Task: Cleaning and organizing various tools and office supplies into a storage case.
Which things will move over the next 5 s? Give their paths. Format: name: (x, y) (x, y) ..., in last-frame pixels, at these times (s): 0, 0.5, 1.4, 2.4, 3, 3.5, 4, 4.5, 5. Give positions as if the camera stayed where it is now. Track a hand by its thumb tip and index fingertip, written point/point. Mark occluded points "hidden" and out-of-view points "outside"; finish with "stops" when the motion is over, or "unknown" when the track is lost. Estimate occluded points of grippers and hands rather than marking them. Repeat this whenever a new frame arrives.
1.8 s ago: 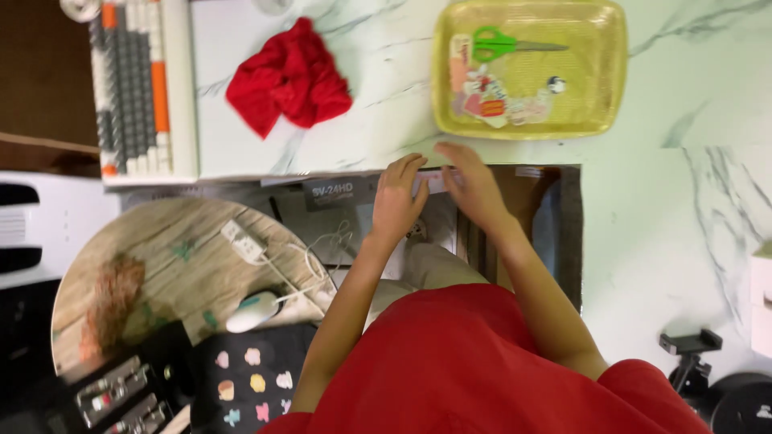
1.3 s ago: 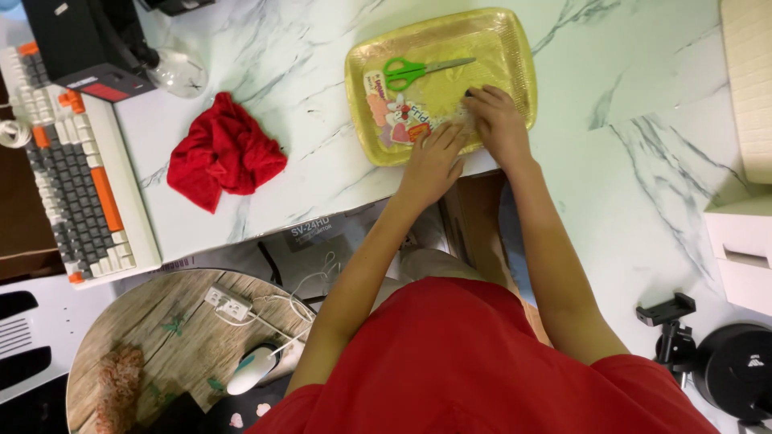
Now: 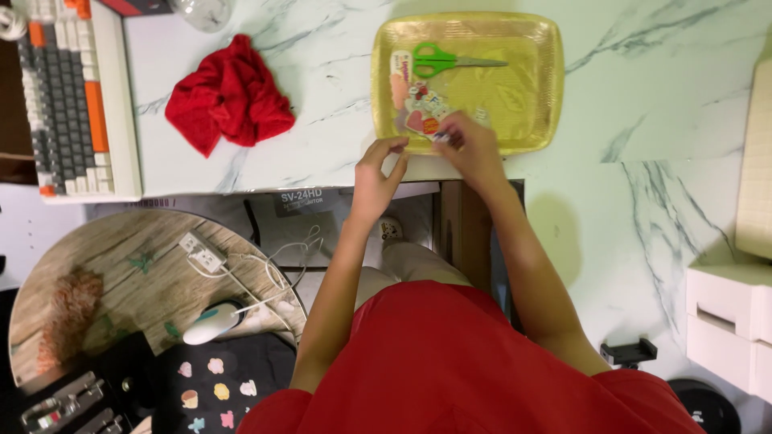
small penguin patch: (442, 135) (334, 231) (247, 279) (245, 281) (249, 283) (247, 287) (258, 277) stops
left hand: (407, 157)/(404, 139) (322, 238)/(320, 235) (251, 328)/(238, 323) (280, 304)/(250, 291) (280, 307)/(251, 296) (278, 312)/(251, 301) (275, 323)/(247, 316) (279, 321)/(246, 315) (275, 335)/(241, 328)
right hand: (435, 146)/(444, 130) (326, 250)/(323, 236) (235, 291)/(235, 288) (230, 295)/(226, 295) (231, 298)/(228, 298) (228, 306)/(223, 305) (234, 309)/(228, 309) (248, 319)/(231, 319) (245, 330)/(224, 332)

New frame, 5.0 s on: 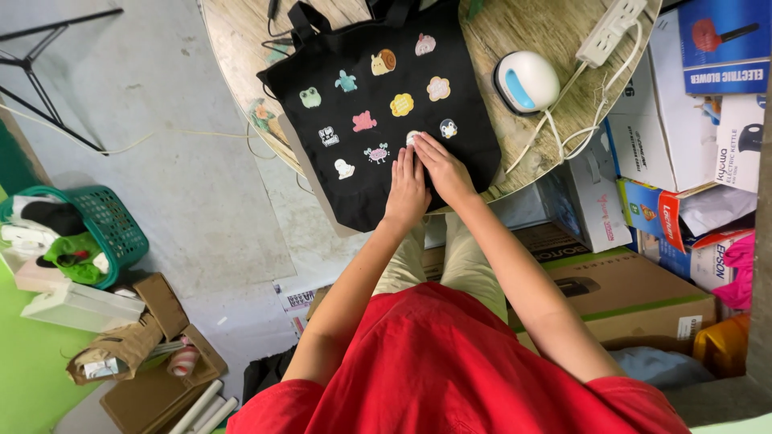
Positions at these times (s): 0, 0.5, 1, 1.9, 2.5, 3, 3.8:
left hand: (426, 190)/(417, 153) (434, 212)/(422, 171) (560, 166)/(561, 123) outside outside outside outside
right hand: (429, 161)/(414, 141) (438, 183)/(422, 166) (568, 154)/(567, 120) outside outside outside outside

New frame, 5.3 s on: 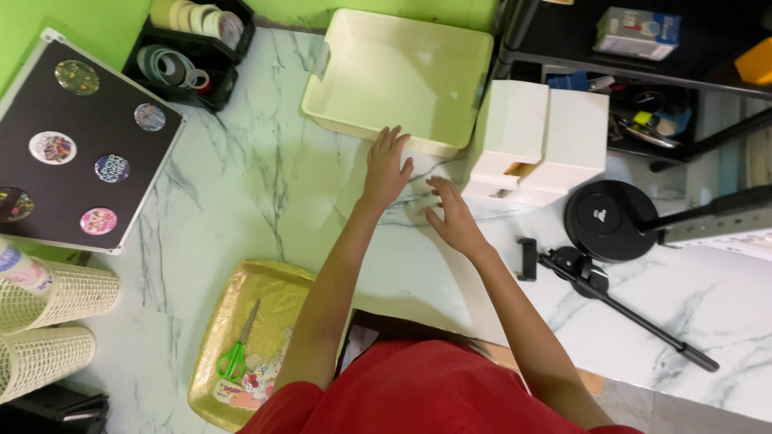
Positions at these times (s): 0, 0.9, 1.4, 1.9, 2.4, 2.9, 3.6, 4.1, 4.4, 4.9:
white cardboard box: (511, 124) (511, 124) (510, 105) (505, 105) (495, 112) (384, 71) (368, 17) (370, 17) (344, 20) (344, 20)
white cardboard box: (573, 133) (573, 133) (573, 133) (556, 116) (548, 125) (433, 84) (404, 40) (408, 26) (386, 34) (386, 34)
white cardboard box: (487, 187) (487, 187) (487, 187) (487, 187) (487, 187) (487, 187) (487, 187) (487, 187) (487, 187) (493, 164)
white cardboard box: (537, 195) (537, 195) (537, 195) (537, 195) (537, 195) (537, 195) (537, 195) (537, 195) (537, 195) (539, 166)
left hand: (409, 160)/(406, 136) (443, 152)/(445, 114) (509, 153)/(513, 75) (510, 148)/(524, 77) (500, 155)/(524, 83) (398, 116)/(404, 44) (371, 60)/outside (375, 63)/outside (416, 90)/(421, 31) (490, 193)/(515, 125)
right hand: (425, 210)/(427, 181) (434, 173)/(443, 142) (531, 157)/(560, 110) (541, 161)/(539, 75) (527, 165)/(536, 77) (420, 136)/(413, 48) (394, 75)/(397, 2) (399, 66)/outside (409, 91)/(420, 19) (515, 200)/(526, 126)

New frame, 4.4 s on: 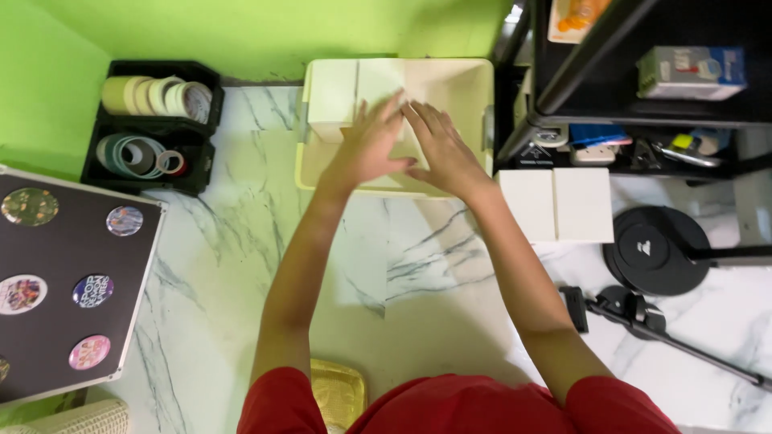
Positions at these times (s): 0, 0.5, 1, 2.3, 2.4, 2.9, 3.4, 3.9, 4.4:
white cardboard box: (527, 204) (517, 224) (532, 253) (322, 183) (318, 179) (309, 161) (306, 168) (311, 163) (308, 171)
white cardboard box: (583, 205) (570, 222) (600, 272) (404, 160) (402, 163) (376, 201) (367, 214) (365, 211) (367, 206)
left hand: (412, 165)/(406, 105) (516, 261)/(531, 189) (523, 289)/(554, 230) (350, 206)/(309, 141) (346, 203)/(300, 140) (343, 169)/(286, 122) (341, 168)/(284, 142) (327, 177)/(274, 146) (345, 186)/(330, 158)
right hand: (405, 170)/(406, 99) (544, 263)/(542, 185) (567, 299)/(563, 217) (402, 181)/(393, 113) (404, 183)/(397, 109) (416, 208)/(351, 167) (420, 214)/(343, 201) (418, 205)/(340, 196) (415, 212)/(348, 182)

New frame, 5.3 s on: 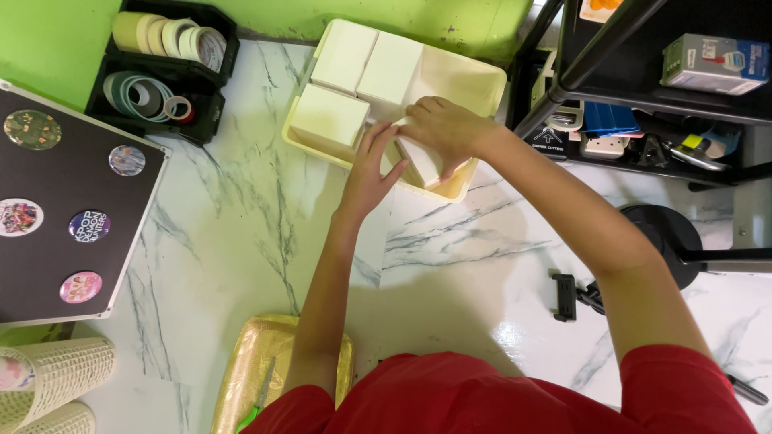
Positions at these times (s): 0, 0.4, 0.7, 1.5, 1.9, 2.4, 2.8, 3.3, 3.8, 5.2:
white cardboard box: (425, 154) (420, 131) (403, 140) (317, 113) stops
cream plastic storage tub: (396, 111) (396, 111) (396, 111) (402, 112) (364, 98) (316, 89) (307, 86) stops
black tiered shelf rack: (657, 96) (657, 96) (657, 96) (657, 96) (657, 96) (657, 96) (657, 96) (657, 96) (683, 88) (575, 76)
left hand: (406, 164)/(397, 127) (410, 177)/(377, 117) (410, 180)/(376, 119) (386, 186)/(378, 139) (353, 169)/(340, 127) (309, 156)/(292, 114) (349, 178)/(340, 151) (499, 167)/(502, 157) (519, 152)/(520, 152) (443, 146)/(443, 149)
right hand: (452, 181)/(398, 134) (398, 154)/(439, 95) (407, 162)/(445, 113) (426, 200)/(437, 170) (400, 180)/(408, 176) (352, 163)/(360, 162) (380, 182)/(375, 152) (583, 174)/(582, 162) (600, 155)/(599, 158) (516, 148)/(519, 142)

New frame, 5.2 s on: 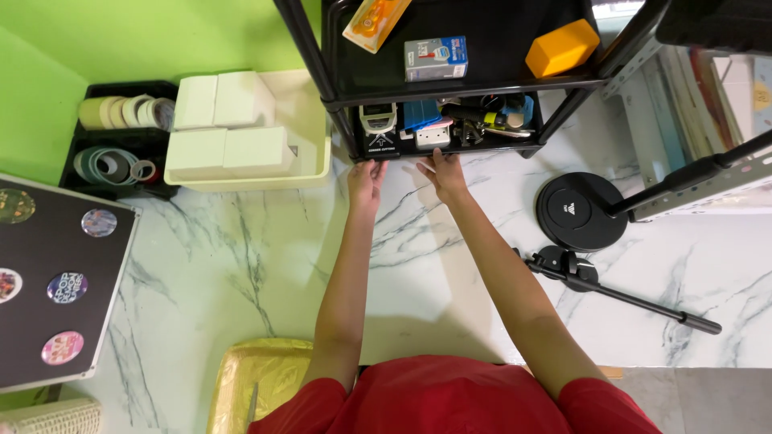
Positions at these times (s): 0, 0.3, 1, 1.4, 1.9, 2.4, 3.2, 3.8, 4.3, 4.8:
black tiered shelf rack: (452, 78) (449, 73) (356, 139) stops
black two-compartment bin: hidden hidden outside outside outside outside outside outside outside (285, 316)
left hand: (371, 160)/(371, 162) (367, 155)/(370, 154) (303, 256)/(304, 246) outside/(193, 419) outside outside outside outside outside (297, 347)/(297, 345)
right hand: (434, 149)/(436, 144) (434, 146)/(432, 144) (327, 255)/(320, 254) (230, 405)/(222, 400) outside outside outside outside (178, 423)/(204, 400) (349, 332)/(358, 319)

